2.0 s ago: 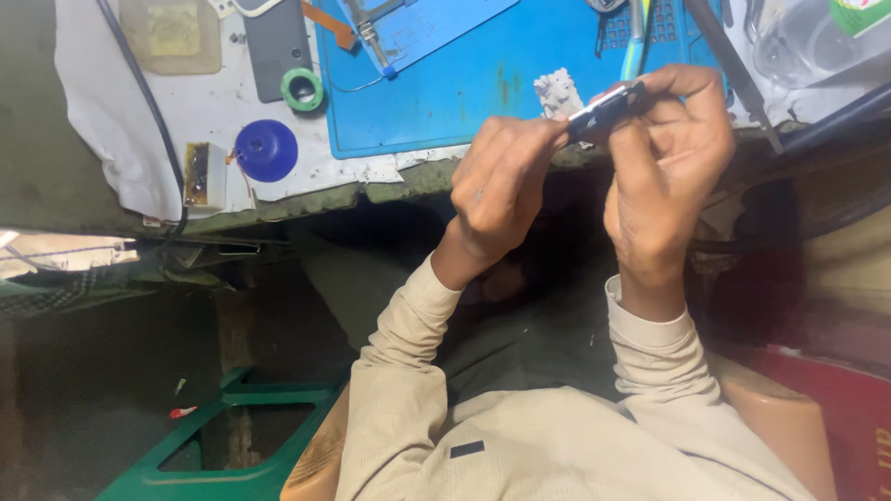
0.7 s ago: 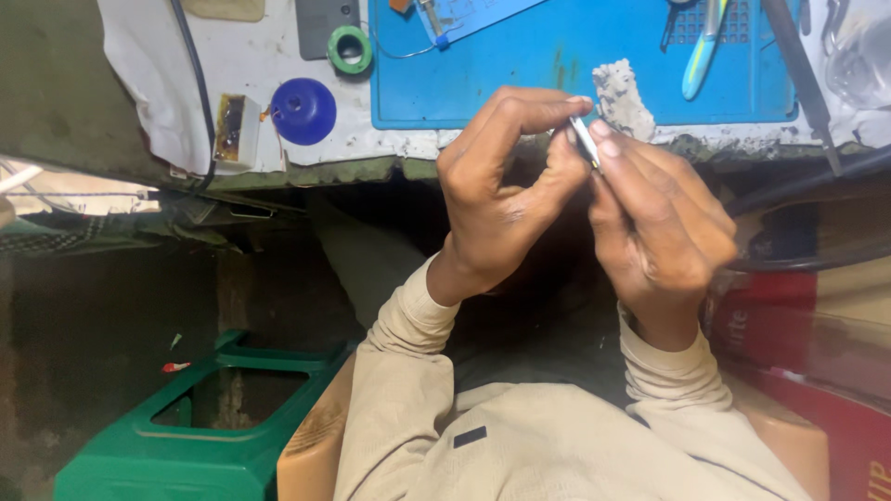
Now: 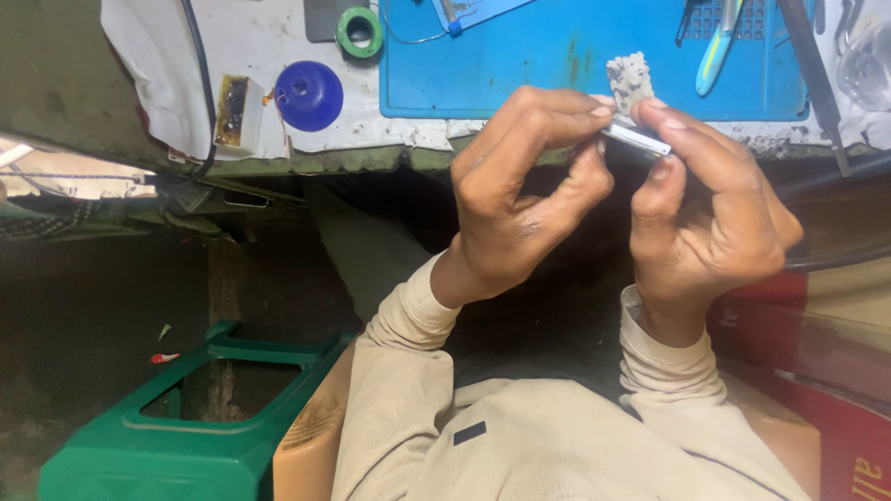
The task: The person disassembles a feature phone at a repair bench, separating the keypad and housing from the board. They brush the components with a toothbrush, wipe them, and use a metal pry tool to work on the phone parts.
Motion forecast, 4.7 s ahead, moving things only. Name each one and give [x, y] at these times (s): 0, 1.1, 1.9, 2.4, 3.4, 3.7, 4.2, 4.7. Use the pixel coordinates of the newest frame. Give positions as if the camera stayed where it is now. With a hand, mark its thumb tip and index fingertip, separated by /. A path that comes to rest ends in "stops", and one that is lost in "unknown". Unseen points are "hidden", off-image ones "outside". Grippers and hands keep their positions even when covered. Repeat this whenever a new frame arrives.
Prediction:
blue phone circuit board with screen: [635, 139] [654, 102] [684, 133] [657, 141] [652, 151] [650, 147] [629, 146] [653, 148]
left hand: [595, 147]/[596, 115] [609, 142]/[603, 121] [619, 148]/[624, 122] [612, 145]/[604, 116] [600, 151]/[598, 119] [601, 149]/[594, 122] [588, 152]/[583, 130] [594, 163]/[598, 136]
right hand: [665, 142]/[672, 117] [747, 156]/[771, 120] [690, 143]/[710, 134] [674, 161]/[695, 135] [680, 174]/[689, 144] [676, 169]/[685, 136] [660, 166]/[664, 135] [710, 173]/[723, 144]

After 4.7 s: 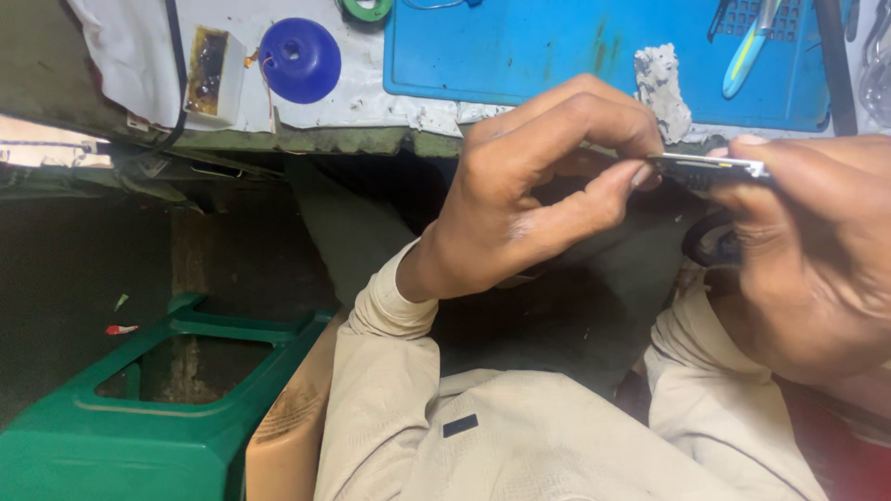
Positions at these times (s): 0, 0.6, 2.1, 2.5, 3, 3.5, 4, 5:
blue phone circuit board with screen: [689, 166] [689, 197] [721, 198] [664, 181] [668, 169] [672, 158] [686, 124] [730, 173]
left hand: [629, 179]/[638, 151] [636, 190]/[634, 156] [670, 191]/[738, 168] [662, 197]/[730, 177] [686, 286]/[767, 269] [667, 181]/[690, 95] [672, 148]/[687, 53] [696, 213]/[729, 142]
right hand: [738, 193]/[758, 166] [716, 228]/[732, 179] [762, 161]/[760, 146] [739, 157]/[762, 156] [782, 100]/[807, 99] [752, 179]/[742, 159] [707, 155]/[730, 135] [699, 181]/[717, 190]

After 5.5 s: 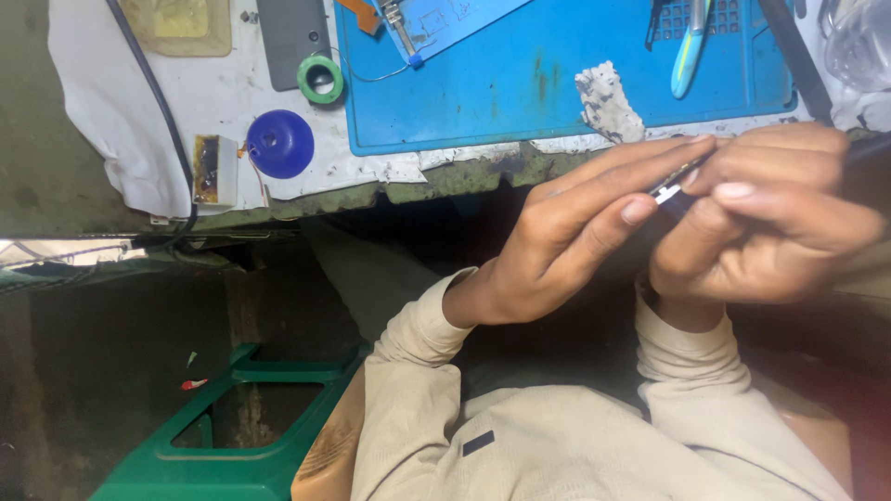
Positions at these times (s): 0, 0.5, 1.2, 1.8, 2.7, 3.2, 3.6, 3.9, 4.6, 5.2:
blue phone circuit board with screen: [675, 181] [620, 207] [620, 186] [601, 212] [676, 192] [718, 156] [533, 64] [513, 67] [497, 48] [514, 60]
blue and yellow toothbrush: [691, 42] [691, 42] [691, 42] [691, 42] [691, 42] [691, 42] [691, 42] [691, 42] outside [704, 5]
left hand: [640, 206]/[670, 159] [580, 173]/[641, 161] [597, 195]/[584, 137] [598, 249]/[586, 209] [647, 272]/[605, 239] [652, 221]/[650, 207] [533, 111]/[513, 48] [505, 107]/[492, 68] [489, 87]/[474, 22] [513, 96]/[492, 36]
right hand: [705, 168]/[739, 175] [700, 201]/[726, 182] [637, 214]/[661, 195] [605, 252]/[628, 230] [725, 224]/[771, 171] [771, 184]/[799, 138] [790, 61]/[840, 5] [711, 66]/[742, 25] [754, 42]/outside [718, 79]/[750, 20]

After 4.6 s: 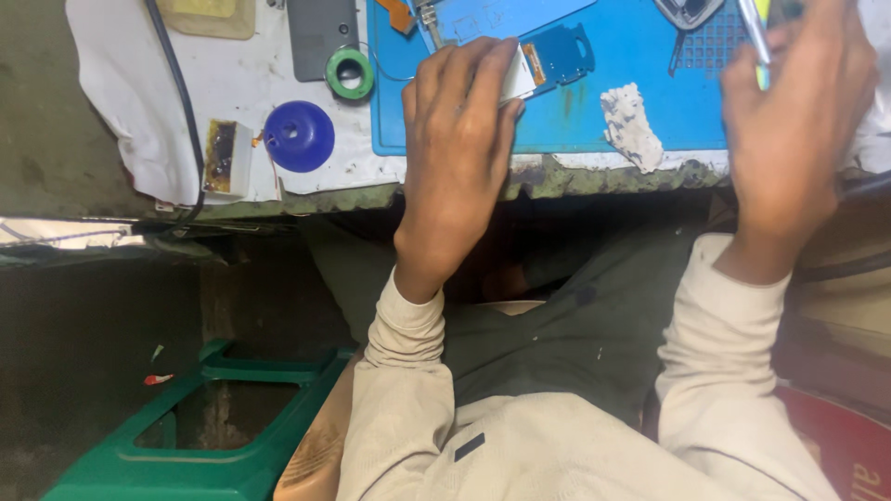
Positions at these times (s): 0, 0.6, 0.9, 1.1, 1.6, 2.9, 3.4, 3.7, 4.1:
blue phone circuit board with screen: [529, 67] [544, 79] [541, 81] [539, 77] [533, 78] [534, 94] stops
blue and yellow toothbrush: [763, 35] [733, 45] [689, 87] [660, 115] [600, 161] [596, 205] [617, 152] [612, 146] [601, 190]
left hand: [515, 103]/[511, 39] [537, 114]/[525, 54] [536, 116]/[523, 64] [539, 109]/[524, 69] [532, 108]/[518, 74] [535, 119]/[514, 89] [525, 120]/[506, 95] [529, 123]/[510, 95] [537, 122]/[514, 98]
right hand: [760, 83]/[785, 37] [728, 115]/[764, 64] [768, 39]/outside [697, 188]/[705, 133] [625, 224]/[622, 165] [619, 236]/[617, 183] [632, 214]/[638, 162] [618, 217]/[623, 167] [620, 240]/[624, 188]

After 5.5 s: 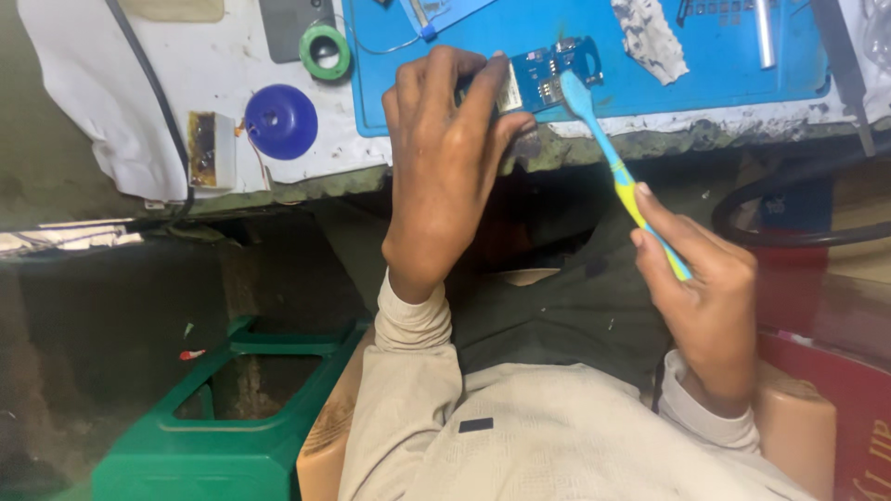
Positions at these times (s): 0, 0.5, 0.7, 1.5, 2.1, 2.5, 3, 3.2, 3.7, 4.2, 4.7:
blue phone circuit board with screen: [526, 81] [524, 80] [520, 82] [518, 82] [522, 68] [534, 71] [571, 80] [564, 78] [563, 77] [565, 77] [540, 73]
blue and yellow toothbrush: [624, 181] [625, 131] [670, 154] [656, 17] [699, 27] stops
left hand: [527, 120]/[502, 59] [529, 116]/[493, 60] [515, 125]/[477, 49] [470, 117]/[439, 54] [469, 102]/[448, 44] [479, 112]/[475, 47] [554, 134]/[548, 70] [543, 123]/[554, 60] [538, 125]/[542, 56] [539, 125]/[543, 62] [548, 128]/[524, 57]
right hand: [634, 222]/[636, 171] [639, 193]/[644, 144] [686, 209]/[703, 167] [669, 95]/[674, 62] [584, 88]/[615, 10] [591, 101]/[616, 40] [591, 102]/[610, 88] [570, 111]/[614, 44] [598, 70]/[620, 29] [604, 67]/[626, 41] [568, 127]/[592, 79]

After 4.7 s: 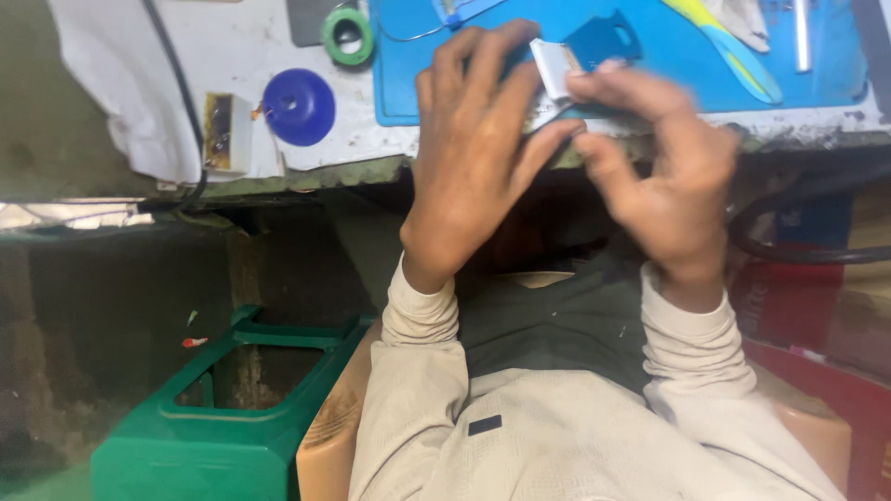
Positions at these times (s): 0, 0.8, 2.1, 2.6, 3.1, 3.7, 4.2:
blue phone circuit board with screen: [564, 65] [564, 80] [583, 55] [577, 64] stops
silver metal pry tool: [802, 33] hidden [710, 158] [693, 167] [710, 185] [661, 175] [635, 179]
left hand: [568, 123]/[547, 48] [534, 116]/[527, 72] [564, 86]/[546, 59] [575, 119]/[550, 65] [566, 113]/[551, 69] [566, 112]/[548, 63] [569, 111]/[555, 75]
right hand: [590, 123]/[618, 73] [803, 25]/[832, 27] [718, 167]/[717, 137] [689, 178]/[697, 150] [718, 205]/[735, 183] [668, 206]/[679, 178] [634, 210]/[639, 184]

